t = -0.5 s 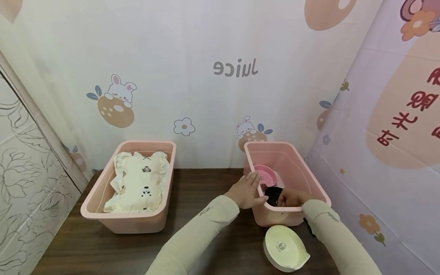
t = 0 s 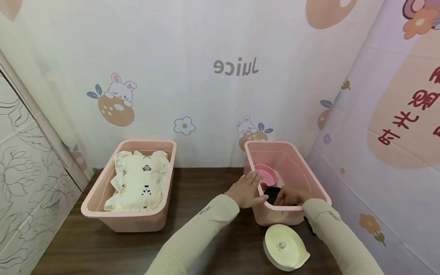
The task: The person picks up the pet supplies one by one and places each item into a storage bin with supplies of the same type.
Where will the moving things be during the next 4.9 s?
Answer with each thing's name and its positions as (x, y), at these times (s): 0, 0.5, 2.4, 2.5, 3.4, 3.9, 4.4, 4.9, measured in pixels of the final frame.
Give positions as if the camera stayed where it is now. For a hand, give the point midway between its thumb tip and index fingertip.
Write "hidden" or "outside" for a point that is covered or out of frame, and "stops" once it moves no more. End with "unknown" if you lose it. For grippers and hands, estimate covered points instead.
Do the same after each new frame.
right hand: (286, 208) (279, 202) (299, 235) (297, 240) (284, 264) stops

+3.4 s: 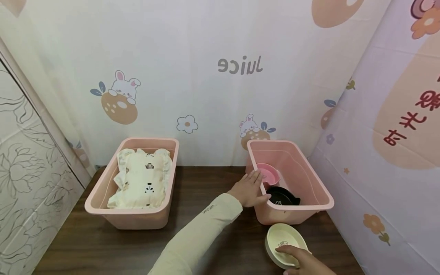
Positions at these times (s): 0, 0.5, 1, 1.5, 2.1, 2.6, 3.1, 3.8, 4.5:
cream cat-ear pet bowl: (287, 245) (287, 246) (287, 246) (287, 246) (287, 247) (291, 248) (301, 246) (311, 208) (302, 177)
right hand: (287, 263) (284, 266) (283, 265) (284, 264) (286, 265) (290, 268) (300, 272) (312, 235) (304, 196)

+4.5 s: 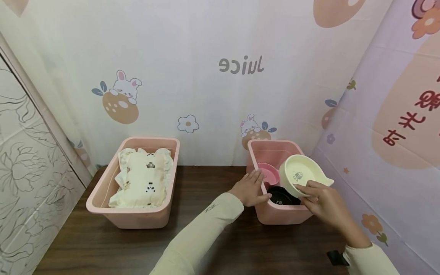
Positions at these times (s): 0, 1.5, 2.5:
cream cat-ear pet bowl: (302, 176) (281, 190) hidden
right hand: (305, 195) (290, 202) unknown

